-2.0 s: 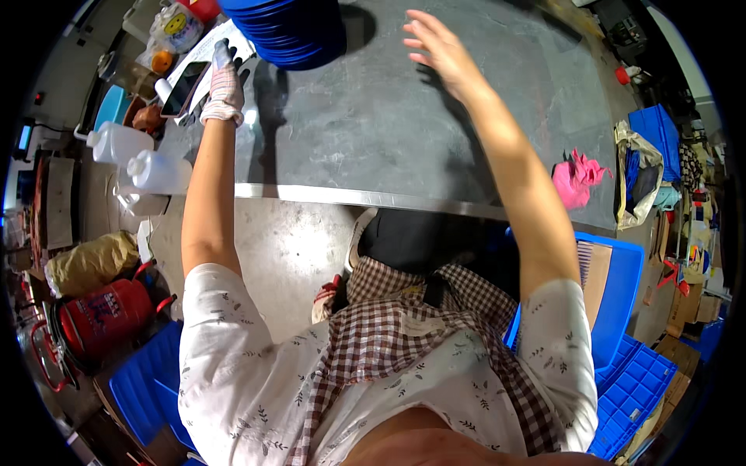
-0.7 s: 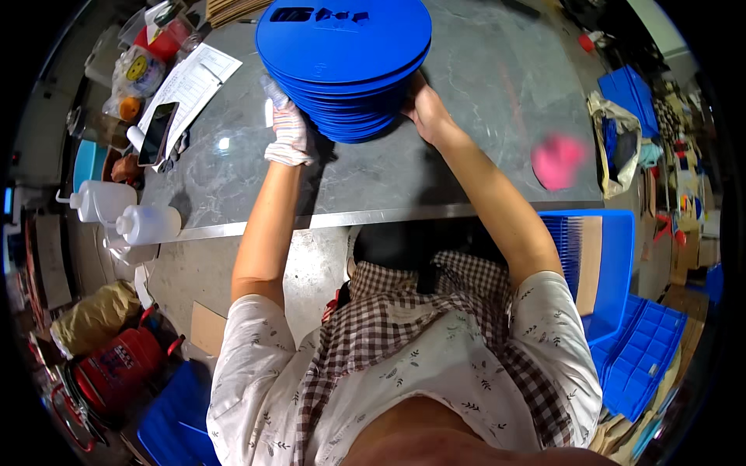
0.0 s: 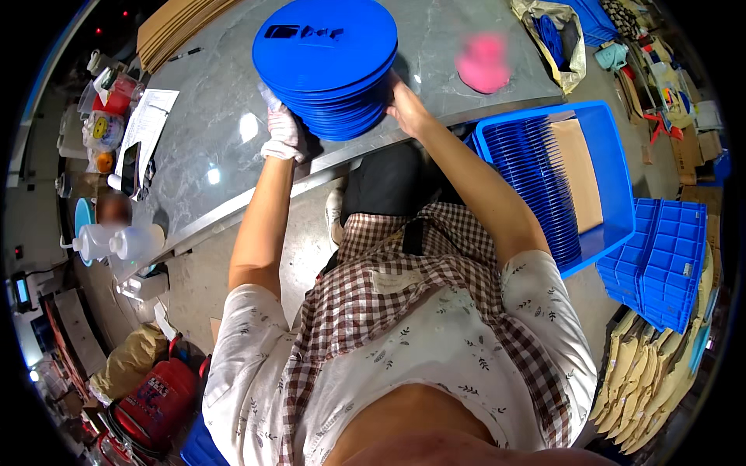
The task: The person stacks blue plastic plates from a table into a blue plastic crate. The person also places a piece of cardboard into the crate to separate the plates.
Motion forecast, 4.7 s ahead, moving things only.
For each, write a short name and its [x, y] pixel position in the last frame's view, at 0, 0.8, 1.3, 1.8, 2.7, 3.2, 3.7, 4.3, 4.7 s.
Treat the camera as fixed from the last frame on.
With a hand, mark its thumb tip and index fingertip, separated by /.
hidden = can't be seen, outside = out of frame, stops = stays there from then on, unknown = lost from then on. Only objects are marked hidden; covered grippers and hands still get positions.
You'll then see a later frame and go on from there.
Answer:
stack of blue plastic plates: [325, 58] [322, 67] [545, 152] [588, 171] [565, 164] [560, 161] [555, 158] [565, 161] [565, 161]
stack of blue plastic plates: [338, 120] [368, 151] stops
left hand: [269, 91]/[284, 88] [259, 24]/[286, 24] [521, 116]/[525, 133] [568, 137]/[563, 164] [538, 191]/[535, 159] [538, 197]/[539, 166] [459, 253]/[474, 238] [401, 230]/[412, 225] [411, 229]/[418, 223]
right hand: [385, 65]/[374, 65] outside [577, 120]/[561, 112] [604, 141]/[597, 147] [581, 132]/[573, 142] [576, 125]/[568, 136] [575, 134]/[572, 133] [605, 143]/[601, 149] [596, 138]/[589, 140]

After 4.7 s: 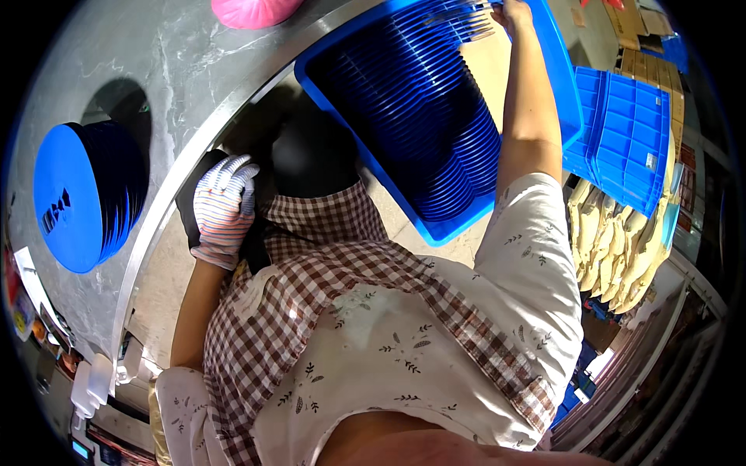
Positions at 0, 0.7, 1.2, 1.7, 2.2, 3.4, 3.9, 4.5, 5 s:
single blue plastic plate: [65, 198] [65, 198] [65, 198] [65, 198] [80, 147] [495, 26] [494, 32] [501, 38] [510, 27]
left hand: [250, 178]/[255, 168] [254, 177]/[261, 166] [255, 177]/[260, 165] [237, 181]/[242, 168] [78, 186]/[63, 181] [224, 141]/[233, 130] [226, 151]/[235, 140] stops
right hand: outside/[499, 2] [519, 5]/[510, 12] [489, 3]/[492, 6] [472, 16]/[481, 12] [128, 62]/[136, 30] [517, 41]/[525, 36] [512, 42]/[522, 37] [520, 49]/[529, 43] [535, 36]/[537, 29]

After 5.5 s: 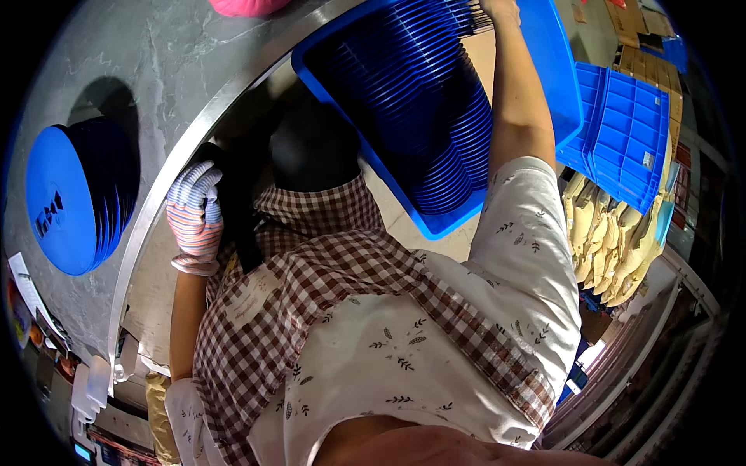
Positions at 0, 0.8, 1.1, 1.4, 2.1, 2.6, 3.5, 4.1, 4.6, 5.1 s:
stack of blue plastic plates: [78, 198] [78, 198] [78, 198] [78, 198] [78, 198] [86, 146] [170, 130] [507, 88] [491, 82] [456, 55]
left hand: [210, 183]/[219, 171] [208, 194]/[215, 181] [208, 191]/[216, 179] [245, 186]/[254, 167] [245, 368]/[251, 355] [50, 203]/[73, 171] [96, 121]/[157, 85] [474, 44]/[441, 82] [451, 65]/[439, 112] [232, 239]/[249, 219]
right hand: outside outside outside [404, 56]/[398, 35] [206, 67]/[202, 31] [107, 49]/[102, 45] outside [526, 34]/[517, 41] [503, 15]/[501, 30] [492, 32]/[491, 33]

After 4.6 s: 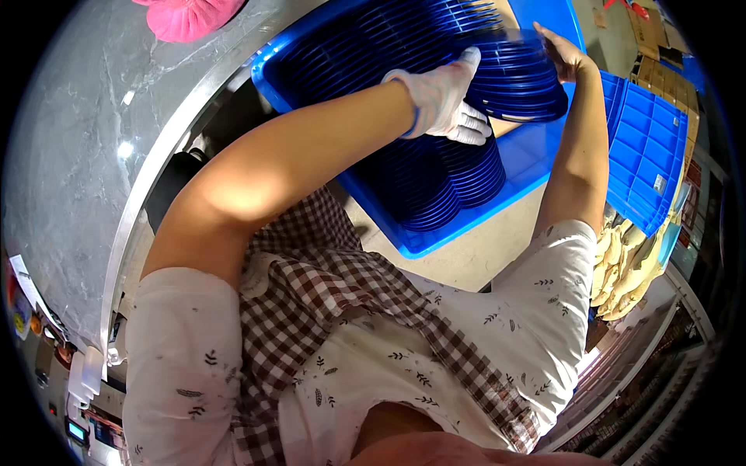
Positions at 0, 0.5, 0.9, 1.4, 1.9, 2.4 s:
stack of blue plastic plates: [513, 77] [482, 53] [480, 45] [530, 85] stops
left hand: [479, 54]/[463, 98] [256, 180]/[274, 166] [207, 163]/[214, 151] [223, 192]/[229, 175] [276, 249]/[279, 241] [261, 256]/[253, 228]
right hand: [531, 22]/[528, 37] [519, 37]/[518, 38] [506, 31]/[516, 28] [454, 2]/outside [278, 220]/[275, 207] [359, 148]/[357, 141]

